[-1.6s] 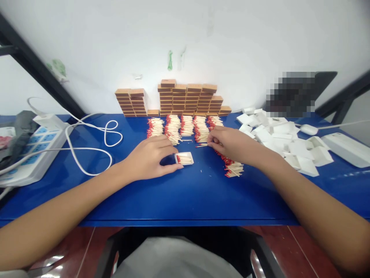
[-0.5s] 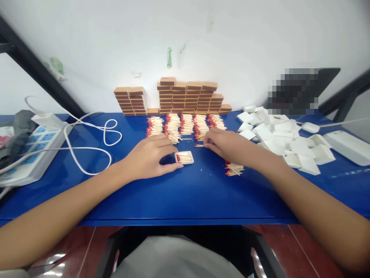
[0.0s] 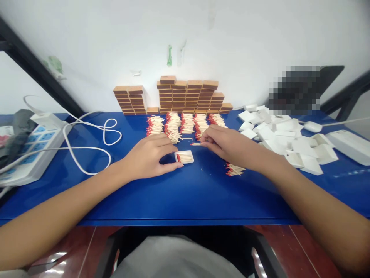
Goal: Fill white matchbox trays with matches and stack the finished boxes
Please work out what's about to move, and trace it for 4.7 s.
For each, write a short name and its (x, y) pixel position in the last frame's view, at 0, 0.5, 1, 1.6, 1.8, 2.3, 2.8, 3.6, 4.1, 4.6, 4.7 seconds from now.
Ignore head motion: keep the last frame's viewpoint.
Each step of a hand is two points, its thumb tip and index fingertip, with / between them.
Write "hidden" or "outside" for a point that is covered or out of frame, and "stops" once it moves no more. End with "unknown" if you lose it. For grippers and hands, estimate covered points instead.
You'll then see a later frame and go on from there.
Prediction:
small bunch of red-tipped matches: (197, 144) (193, 147) (184, 155) hidden hidden hidden hidden hidden hidden hidden hidden
small bunch of red-tipped matches: hidden hidden hidden hidden hidden hidden (202, 142) (199, 144) (196, 144) (194, 145) (191, 150)
right hand: (205, 143)/(207, 146) (200, 146)/(202, 149) (191, 153)/(191, 155) (190, 155)/(185, 158) (195, 149)/(191, 152) (207, 141)/(207, 143) (207, 141)/(207, 144) (205, 143)/(208, 147) (203, 143)/(205, 147) (201, 144)/(203, 148) (198, 147)/(201, 150)

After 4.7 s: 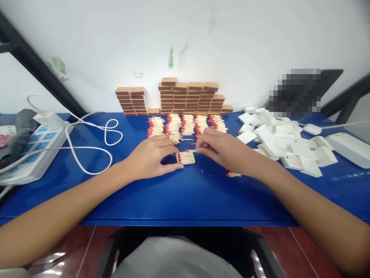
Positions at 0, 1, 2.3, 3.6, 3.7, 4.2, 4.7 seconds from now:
small bunch of red-tipped matches: (191, 151) (185, 156) hidden hidden hidden hidden hidden
small bunch of red-tipped matches: hidden hidden (200, 143) (193, 147) (191, 151) (186, 156) hidden
right hand: (198, 148)/(201, 151) (191, 154)/(192, 156) (206, 144)/(209, 147) (200, 146)/(202, 149) (197, 149)/(200, 152) (193, 156)/(194, 159) (209, 142)/(211, 144)

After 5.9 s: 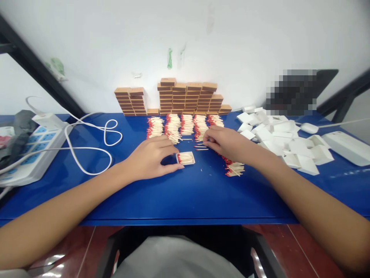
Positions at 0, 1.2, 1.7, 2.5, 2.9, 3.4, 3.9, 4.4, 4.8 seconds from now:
small bunch of red-tipped matches: (201, 147) (199, 147) (199, 149) (184, 157) hidden hidden hidden hidden hidden
right hand: (206, 142)/(208, 145) (203, 144)/(205, 147) (203, 149)/(207, 150) (191, 158)/(192, 160) (204, 140)/(205, 141) (206, 141)/(206, 143) (207, 142)/(209, 145) (208, 141)/(212, 145) (204, 141)/(206, 145)

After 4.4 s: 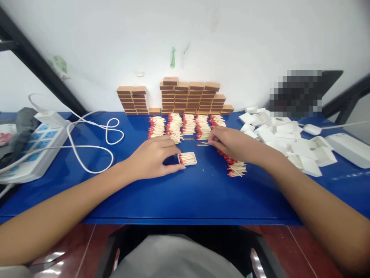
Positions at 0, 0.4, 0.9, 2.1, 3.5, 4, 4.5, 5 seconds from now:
small bunch of red-tipped matches: (202, 144) (200, 144) (201, 144) (194, 148) (187, 156) hidden hidden hidden
right hand: (210, 141)/(214, 145) (206, 141)/(208, 145) (206, 140)/(206, 144) (197, 147)/(201, 149) (192, 154)/(191, 154) (190, 157)/(185, 159) (194, 155)/(195, 157) (233, 116)/(235, 119)

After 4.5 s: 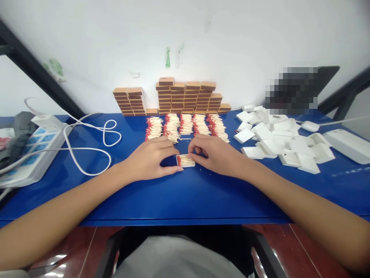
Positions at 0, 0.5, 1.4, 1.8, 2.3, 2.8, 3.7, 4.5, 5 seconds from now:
white matchbox tray: (186, 161) (185, 160) (177, 140) (175, 129) (176, 133) (176, 134) (174, 135) (178, 137) hidden
orange-brown matchbox sleeve: (216, 96) (216, 96) (231, 88) (194, 123) (191, 128) (191, 128) (188, 131) (189, 134) (181, 153)
left hand: (183, 168)/(179, 158) (182, 168)/(179, 159) (177, 147)/(169, 141) (173, 140)/(166, 133) (175, 142)/(169, 134) (174, 143)/(169, 137) (171, 144)/(170, 132) (175, 147)/(175, 131) (186, 172)/(183, 144)
right hand: (191, 155)/(192, 157) (229, 115)/(232, 118) (232, 85)/(231, 94) (194, 121)/(205, 134) (192, 123)/(202, 136) (194, 123)/(200, 134) (192, 126)/(200, 139) (191, 127)/(185, 129) (182, 148)/(169, 137)

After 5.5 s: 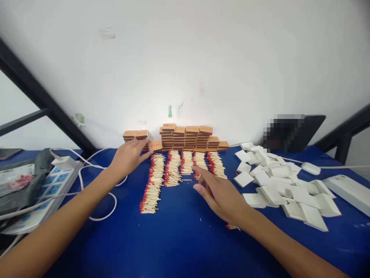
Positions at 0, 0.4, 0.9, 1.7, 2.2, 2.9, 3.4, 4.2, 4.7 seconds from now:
left hand: (151, 152)/(149, 143) (149, 148)/(149, 147) (155, 148)/(153, 149) (139, 138)/(131, 126) (135, 136)/(120, 130) (137, 142)/(121, 148) (137, 142)/(121, 148) (134, 143)/(118, 146) (156, 176)/(140, 178)
right hand: (195, 184)/(190, 169) (194, 188)/(189, 181) (193, 190)/(190, 185) (201, 180)/(199, 181) (202, 180)/(201, 181) (202, 179)/(200, 182) (202, 179)/(200, 182) (217, 167)/(219, 174) (235, 180)/(242, 176)

